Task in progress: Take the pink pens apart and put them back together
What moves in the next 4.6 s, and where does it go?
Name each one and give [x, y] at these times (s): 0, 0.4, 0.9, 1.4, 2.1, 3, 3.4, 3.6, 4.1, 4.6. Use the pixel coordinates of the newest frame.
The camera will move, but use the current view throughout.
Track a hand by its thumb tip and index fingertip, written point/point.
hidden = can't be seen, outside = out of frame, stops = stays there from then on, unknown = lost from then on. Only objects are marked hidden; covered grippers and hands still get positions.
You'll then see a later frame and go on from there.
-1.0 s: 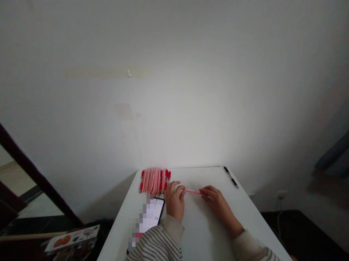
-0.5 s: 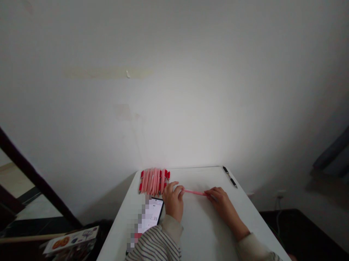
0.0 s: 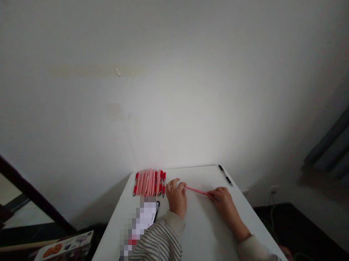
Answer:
pink pen: [198, 191] [207, 186] [218, 180] [223, 175] stops
left hand: [184, 187]/[186, 185] [193, 179]/[195, 176] [209, 175]/[207, 170] [217, 171]/[216, 168] [219, 172]/[219, 167] [217, 173]/[218, 168] [210, 180]/[211, 173] [202, 184]/[202, 177] [173, 191]/[174, 188] [159, 199]/[160, 196]
right hand: [210, 195]/[207, 194] [218, 192]/[215, 191] [229, 187]/[226, 185] [230, 180]/[227, 179] [229, 180]/[227, 179] [230, 180]/[228, 179] [226, 180]/[225, 177] [219, 181]/[217, 178] [189, 182]/[185, 180] [170, 185]/[163, 181]

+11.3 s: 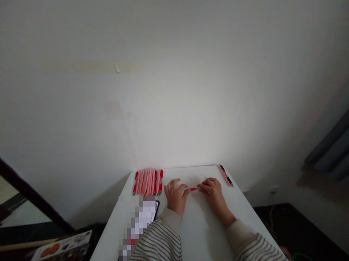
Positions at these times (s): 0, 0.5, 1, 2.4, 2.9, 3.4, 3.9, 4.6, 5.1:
left hand: [188, 190]/[188, 188] [188, 190]/[188, 189] [186, 188]/[187, 190] [182, 185]/[182, 186] [177, 185]/[177, 185] [175, 187]/[178, 184] [173, 187]/[177, 185] [173, 186]/[174, 179] [174, 185]/[174, 179]

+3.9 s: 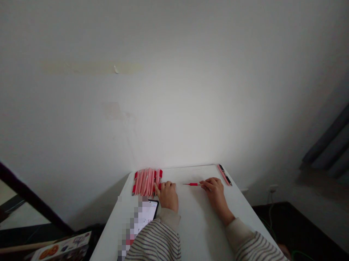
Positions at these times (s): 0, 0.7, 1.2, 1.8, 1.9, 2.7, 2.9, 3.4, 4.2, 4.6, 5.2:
left hand: [173, 187]/[177, 185] [173, 186]/[173, 179] [174, 185]/[173, 179] [182, 187]/[183, 185] [181, 187]/[183, 185] [177, 187]/[178, 186] [176, 189]/[177, 188] [175, 189]/[176, 189] [183, 187]/[183, 183] [184, 188]/[185, 187] [176, 185]/[178, 184]

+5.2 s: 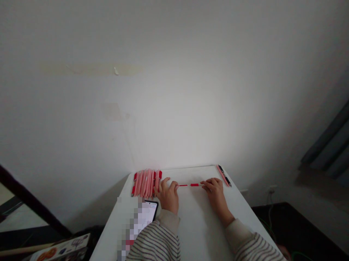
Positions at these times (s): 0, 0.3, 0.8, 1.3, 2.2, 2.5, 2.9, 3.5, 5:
red ink refill: [185, 186] [181, 184] [179, 183] [181, 186] [179, 186] stops
red rubber pen grip: [195, 185] [196, 183] [196, 183] [195, 183] [195, 183] [195, 184] [193, 186] [191, 189] [180, 186]
left hand: [176, 186]/[178, 185] [172, 186]/[174, 185] [175, 187]/[175, 187] [179, 192]/[179, 191] [179, 191]/[179, 191] [180, 190]/[178, 189] [186, 191]/[184, 185] [187, 193]/[188, 189] [181, 186]/[181, 183]

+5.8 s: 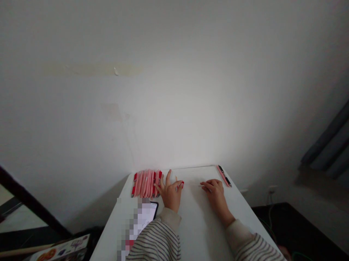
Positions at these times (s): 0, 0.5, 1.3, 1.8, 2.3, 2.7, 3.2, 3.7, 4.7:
red pen with clear barrel: [200, 185] [199, 185] [199, 185] [196, 188] [196, 190] stops
left hand: [182, 184]/[182, 181] [180, 186]/[181, 183] [181, 187]/[181, 181] [191, 190]/[191, 187] [190, 189]/[190, 190] [189, 191]/[190, 194] stops
right hand: [204, 185]/[200, 184] [204, 186]/[200, 183] [204, 185]/[200, 183] [201, 188]/[197, 185] [199, 190]/[197, 187] [199, 190]/[196, 187] [198, 190]/[196, 188] stops

